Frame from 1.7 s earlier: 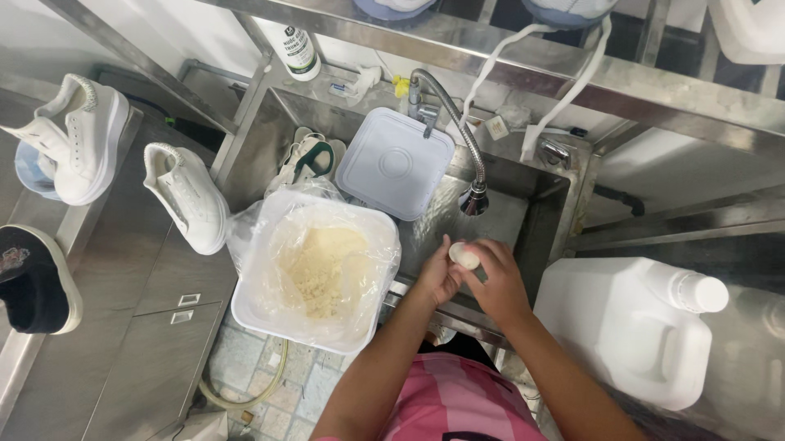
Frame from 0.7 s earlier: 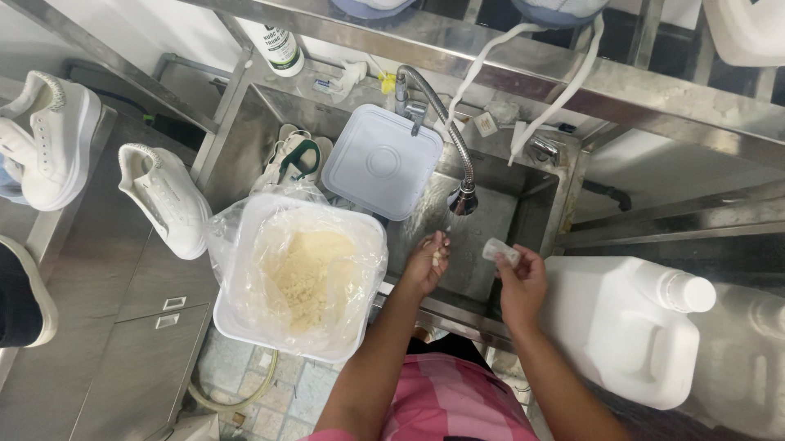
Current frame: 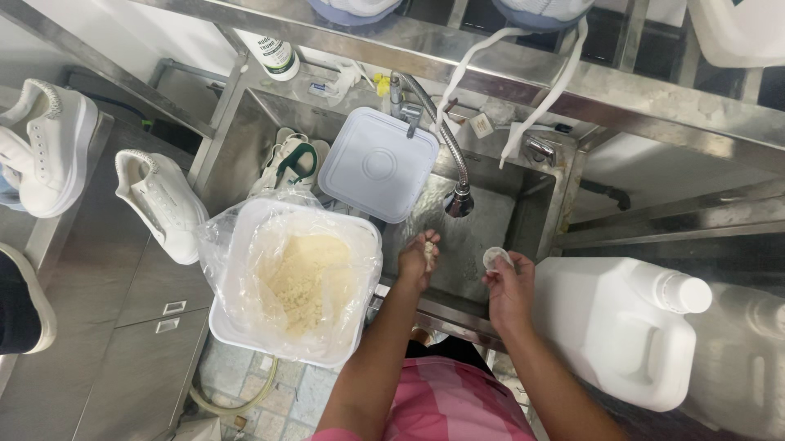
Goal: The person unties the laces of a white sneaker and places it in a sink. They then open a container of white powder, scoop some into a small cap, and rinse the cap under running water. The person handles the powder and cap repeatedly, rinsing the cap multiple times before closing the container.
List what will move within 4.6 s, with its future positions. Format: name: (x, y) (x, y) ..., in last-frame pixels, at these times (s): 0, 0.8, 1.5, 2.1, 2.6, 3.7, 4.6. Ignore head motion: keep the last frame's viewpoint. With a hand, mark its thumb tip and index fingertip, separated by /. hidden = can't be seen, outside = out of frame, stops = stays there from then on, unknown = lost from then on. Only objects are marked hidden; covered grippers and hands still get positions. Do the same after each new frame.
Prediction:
small translucent plastic cap: (497, 260) (505, 267) (505, 281) stops
left hand: (420, 234)/(431, 233) (434, 214)/(442, 214) (443, 210)/(453, 206) (438, 203)/(450, 205) (444, 209)/(459, 215) (444, 208)/(457, 215) (444, 205)/(455, 209)
right hand: (502, 259)/(510, 253) (515, 266)/(516, 261) (517, 279)/(513, 265) (516, 281)/(511, 265) (519, 279)/(508, 263) (517, 277)/(505, 266) (520, 277)/(500, 273)

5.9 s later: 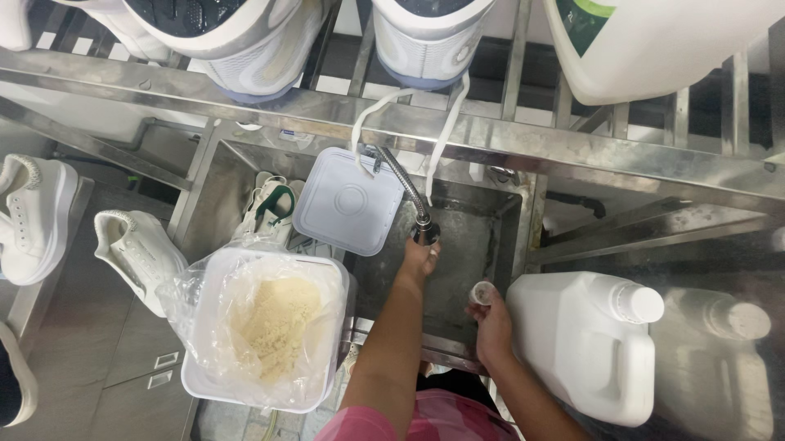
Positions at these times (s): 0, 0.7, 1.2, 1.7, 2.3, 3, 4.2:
small translucent plastic cap: (483, 294) (487, 292) (490, 287) (486, 288) (484, 286) (481, 289) (349, 304)
left hand: (424, 226)/(431, 224) (418, 224)/(434, 226) (431, 229)/(433, 219) (414, 218)/(433, 229) (425, 219)/(435, 214) (417, 217)/(424, 216) (409, 297)/(404, 272)
right hand: (494, 291)/(479, 288) (500, 291)/(484, 287) (500, 291)/(498, 278) (498, 290)/(492, 277) (493, 288)/(495, 275) (487, 289)/(489, 276) (358, 327)/(359, 301)

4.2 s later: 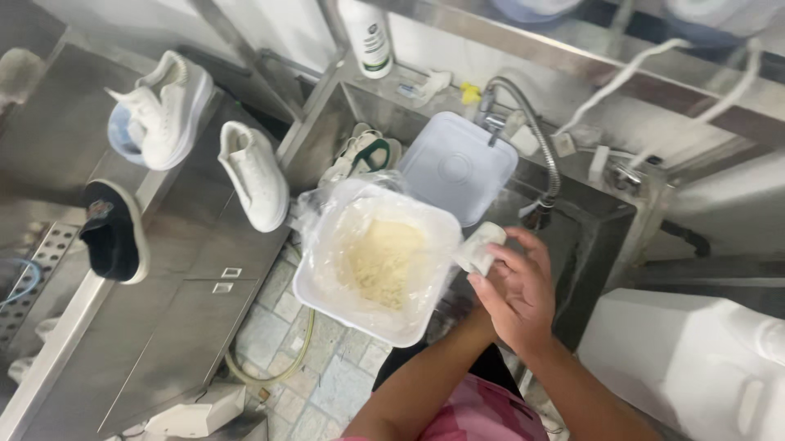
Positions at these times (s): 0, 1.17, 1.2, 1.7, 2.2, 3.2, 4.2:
small translucent plastic cap: (480, 249) hidden hidden hidden hidden hidden (530, 248)
left hand: (488, 281)/(491, 255) (390, 328)/(406, 340) (390, 328)/(406, 341) (390, 328)/(405, 342) (384, 325)/(400, 341) (386, 325)/(401, 338) (498, 316)/(508, 309)
right hand: (480, 273)/(493, 247) (418, 269)/(416, 250) (417, 270)/(416, 252) (400, 290)/(398, 268) (409, 269)/(406, 258) (407, 297)/(401, 291) (531, 259)/(528, 225)

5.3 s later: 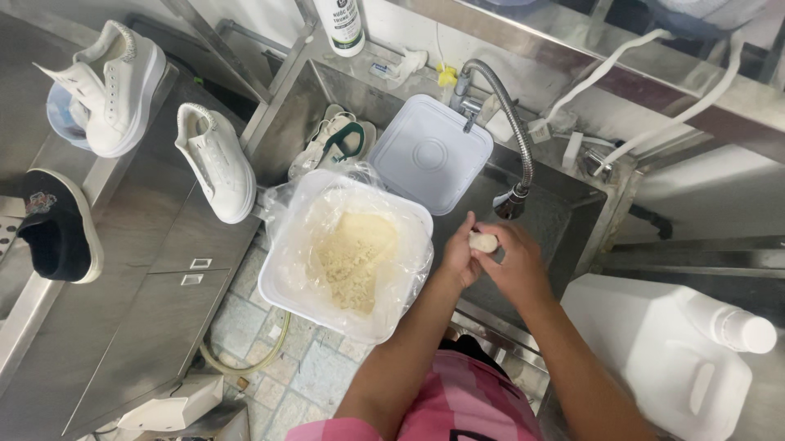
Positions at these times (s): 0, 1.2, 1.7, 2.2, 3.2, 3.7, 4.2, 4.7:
small translucent plastic cap: (483, 243) (525, 241) (540, 252) stops
left hand: (468, 214)/(487, 225) (475, 219)/(473, 217) (474, 205)/(475, 205) (478, 206)/(486, 214) (486, 201)/(490, 211) (480, 202)/(486, 205) (492, 196)/(496, 194) (482, 198)/(488, 204)
right hand: (474, 252)/(483, 227) (521, 244)/(535, 231) (537, 258)/(549, 244) stops

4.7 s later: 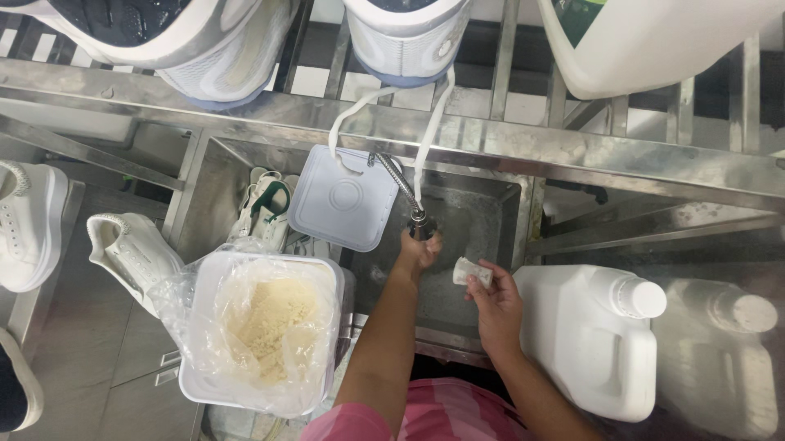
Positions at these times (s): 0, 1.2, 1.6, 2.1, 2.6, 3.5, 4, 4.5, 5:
small translucent plastic cap: (472, 273) (475, 265) (471, 268) (470, 276) (466, 262) (484, 276) (490, 282) stops
left hand: (422, 217)/(429, 222) (415, 222)/(430, 227) (426, 216)/(434, 220) (418, 213)/(430, 225) (426, 216)/(427, 219) (437, 217)/(449, 214) (424, 216)/(430, 217) (422, 213)/(428, 208) (431, 211)/(438, 217)
right hand: (472, 280)/(478, 263) (478, 271)/(483, 261) (479, 274)/(481, 264) (459, 279)/(476, 266) (469, 260)/(469, 250) (487, 274)/(488, 262) (493, 278)/(492, 266) stops

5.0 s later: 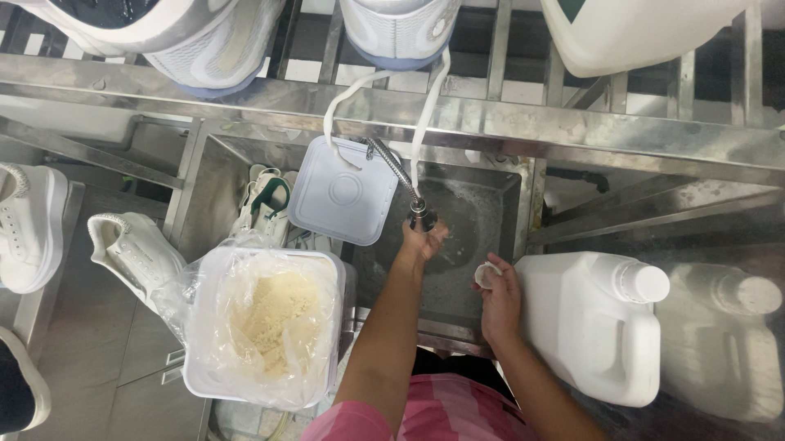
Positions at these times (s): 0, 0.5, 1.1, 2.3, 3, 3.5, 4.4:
small translucent plastic cap: (487, 276) (489, 276) (436, 281) hidden hidden hidden hidden
white square tub of powder: (265, 328) (265, 328) (265, 328) (265, 328) (259, 335) (255, 341) (214, 373)
white square plastic lid: (343, 190) (343, 190) (343, 190) (357, 172) (283, 296) (266, 323) (245, 346)
left hand: (426, 204)/(434, 210) (409, 201)/(425, 210) (423, 218)/(426, 215) (328, 417)/(330, 403) (162, 324)/(187, 315) (193, 345)/(183, 324) (164, 403)/(175, 390)
right hand: (492, 269)/(488, 257) (493, 272)/(491, 259) (431, 289)/(432, 255) (365, 232)/(371, 224) (319, 266)/(295, 254) (329, 306)/(312, 283) (260, 353)/(254, 317)

